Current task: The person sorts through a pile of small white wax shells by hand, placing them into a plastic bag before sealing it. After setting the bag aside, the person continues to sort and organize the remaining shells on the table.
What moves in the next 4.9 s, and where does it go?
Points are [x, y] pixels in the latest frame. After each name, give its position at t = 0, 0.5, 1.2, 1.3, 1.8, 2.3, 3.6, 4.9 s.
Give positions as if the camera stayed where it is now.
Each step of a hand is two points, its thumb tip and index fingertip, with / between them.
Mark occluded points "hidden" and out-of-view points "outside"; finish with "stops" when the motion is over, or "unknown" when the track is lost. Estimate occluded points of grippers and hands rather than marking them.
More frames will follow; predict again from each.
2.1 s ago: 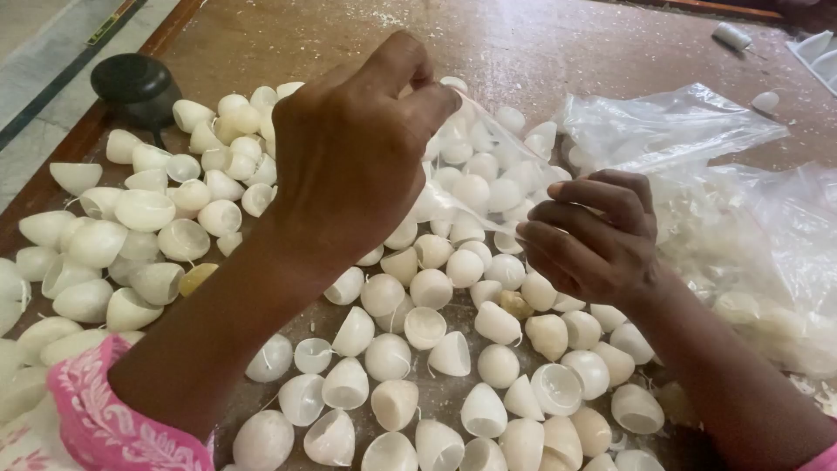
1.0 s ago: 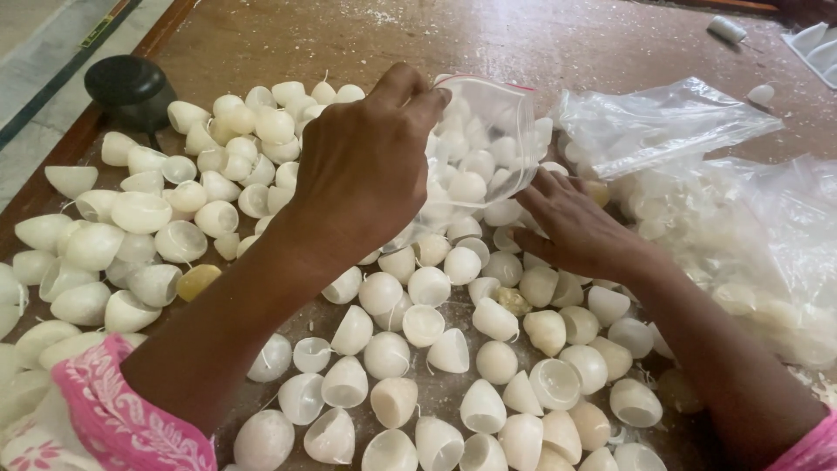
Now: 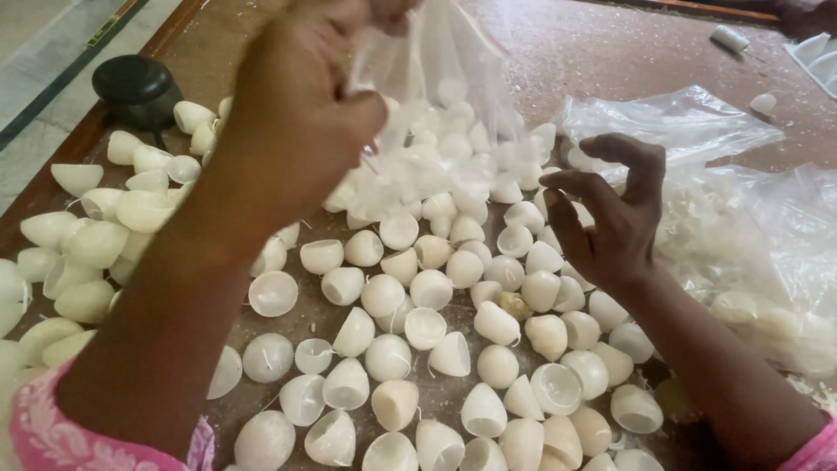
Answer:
clear zip bag with red seal: [432, 118] [410, 124] [354, 121] [380, 121] [513, 187] [568, 213] [411, 162] [538, 242]
left hand: [373, 101]/[408, 28] [356, 71]/outside [278, 41]/[280, 44] [324, 35]/[314, 45] [464, 310]/[523, 105] [543, 276]/[570, 201] [369, 38]/outside [495, 135]/[499, 99]
right hand: [555, 188]/[556, 181] [541, 197]/[536, 193] [528, 205]/[528, 199] [529, 203]/[526, 197] [536, 201]/[582, 171] [586, 230]/[603, 234] [495, 249]/[492, 250] [804, 202]/[750, 216]

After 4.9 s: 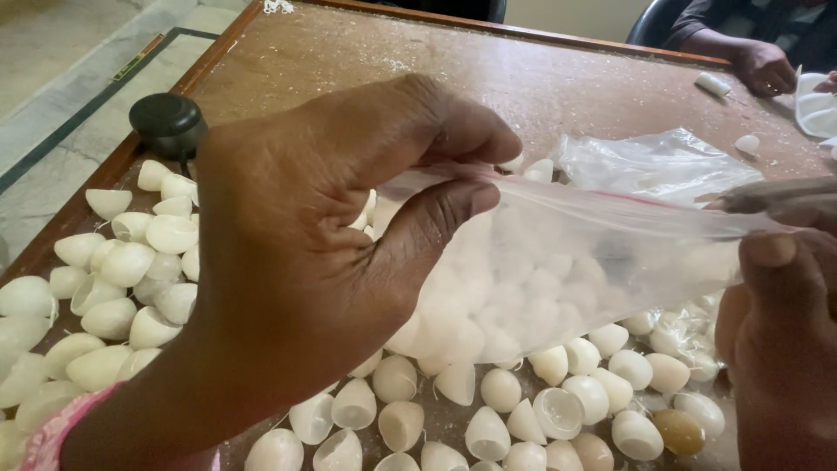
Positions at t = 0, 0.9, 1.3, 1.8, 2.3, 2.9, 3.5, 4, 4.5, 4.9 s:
clear zip bag with red seal: [536, 262] [600, 312] [611, 329] [615, 335] [608, 352] [624, 388] [585, 303] [544, 248] [476, 306] [447, 324]
left hand: [498, 172]/[501, 145] [530, 263]/[547, 238] [527, 304]/[547, 271] [529, 299]/[560, 293] [546, 315]/[573, 296] [622, 308]/[638, 312] [545, 247]/[528, 265] [501, 186]/[424, 198] [452, 259]/[420, 255] [441, 291]/[421, 297]
right hand: [764, 225]/[726, 238] [717, 290]/[743, 277] [682, 303]/[696, 314] [672, 304]/[680, 309] [651, 343]/[653, 338] [632, 355]/[662, 369] unknown

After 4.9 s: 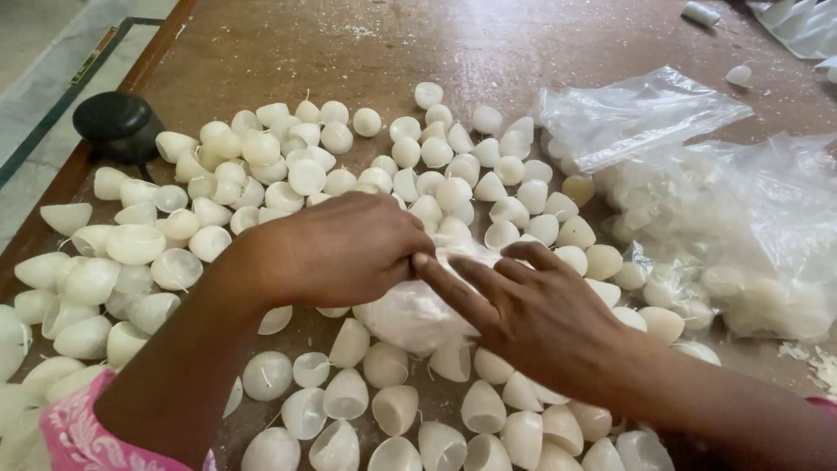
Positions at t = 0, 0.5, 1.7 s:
clear zip bag with red seal: [425, 304] [736, 97] [618, 125]
left hand: [414, 269]/[395, 278] [383, 228]/[387, 187] [426, 244]/[417, 176]
right hand: [468, 350]/[427, 257] [705, 125]/[731, 83] [634, 131]/[636, 121]

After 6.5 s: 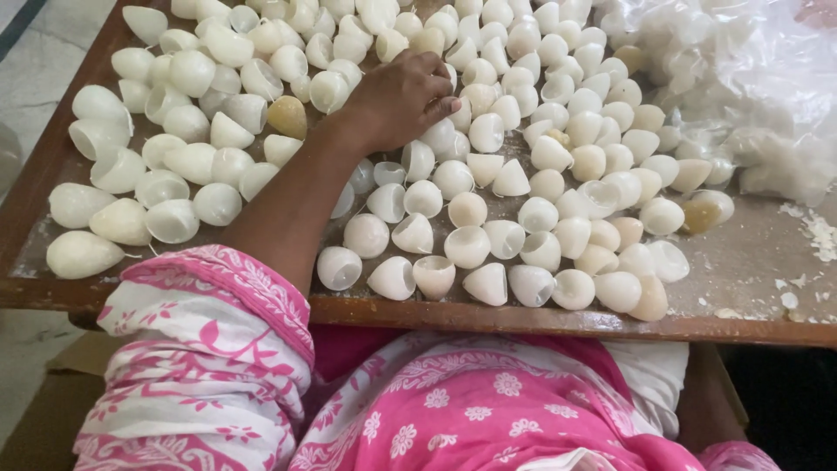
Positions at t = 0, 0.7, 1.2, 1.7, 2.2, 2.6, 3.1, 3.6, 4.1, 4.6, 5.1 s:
clear plastic bag: hidden hidden hidden [530, 73] [505, 98] [475, 70] [456, 155] [468, 147] [462, 148] [481, 116] [475, 75]
left hand: [460, 103]/[443, 100] [453, 106]/[438, 102] [460, 63]/[461, 47] [460, 75]/[456, 22] [436, 80]/[406, 40] [400, 38]/[386, 14] [418, 69]/[419, 56] [429, 70]/[426, 62] [407, 49]/[399, 44] [490, 184]/[518, 148] [464, 114]/[487, 88]

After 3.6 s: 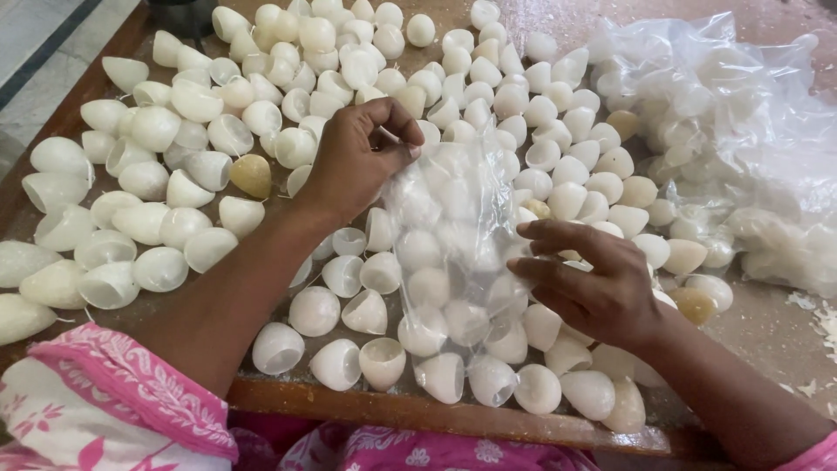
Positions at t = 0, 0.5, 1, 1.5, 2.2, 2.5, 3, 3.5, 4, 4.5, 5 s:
clear plastic bag: [451, 235] [446, 233] [466, 205] [459, 165] [467, 159] [470, 157] [461, 92] [494, 171] [485, 185] [474, 186] [470, 189]
white wax shell: hidden hidden hidden hidden [552, 265] [533, 237] hidden hidden hidden hidden hidden
white wax shell: [487, 262] [487, 262] [487, 262] [487, 262] [487, 262] [487, 262] [487, 262] [487, 262] [542, 226] [603, 185] [467, 249]
left hand: [415, 149]/[411, 143] [394, 126]/[384, 123] [471, 281]/[502, 245] [447, 203]/[472, 180] [447, 210]/[475, 153] [463, 232]/[500, 182] [400, 144]/[420, 75] [442, 185]/[471, 120] [445, 211]/[486, 135] [448, 215]/[490, 134] [446, 216]/[498, 141]
right hand: [518, 280]/[512, 263] [535, 254]/[517, 239] [546, 243]/[532, 225] [550, 252]/[542, 242] [557, 283]/[560, 238] [566, 250]/[561, 226] [610, 211]/[605, 213] [538, 270]/[532, 241] [498, 280]/[506, 238] [588, 206]/[629, 172] [561, 220]/[577, 189]

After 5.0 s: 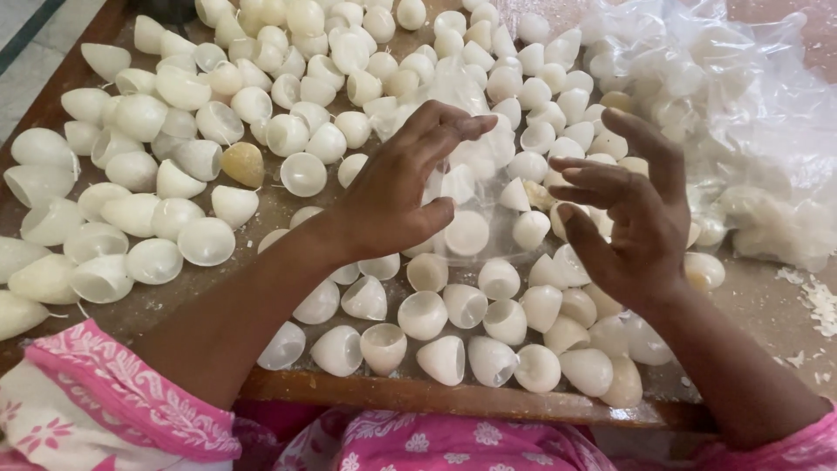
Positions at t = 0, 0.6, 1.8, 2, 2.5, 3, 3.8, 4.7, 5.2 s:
clear plastic bag: [468, 170] [488, 159] [468, 174] [468, 174] [467, 86] [497, 187] [481, 108] [498, 173] [481, 143]
white wax shell: [547, 272] [557, 272] [461, 192] [460, 194] hidden hidden hidden hidden hidden
white wax shell: [498, 277] [498, 277] [498, 277] [498, 277] [498, 277] [523, 283] hidden hidden hidden
white wax shell: [465, 227] [465, 227] [465, 227] [465, 227] [465, 227] [465, 227] [465, 227] [458, 227] [670, 170]
left hand: [444, 199]/[496, 120] [424, 176]/[472, 88] [425, 182]/[482, 102] [427, 179]/[482, 100] [415, 119]/[405, 2] [456, 183]/[480, 121] [416, 126]/[426, 29] [447, 138]/[454, 112] [422, 145]/[460, 103]
right hand: [561, 199]/[577, 168] [560, 249]/[545, 239] [550, 241]/[554, 230] [521, 265]/[518, 251] [541, 235]/[551, 198] [533, 282]/[527, 254] [638, 204]/[627, 197] [496, 269]/[458, 226] [602, 166]/[653, 143]

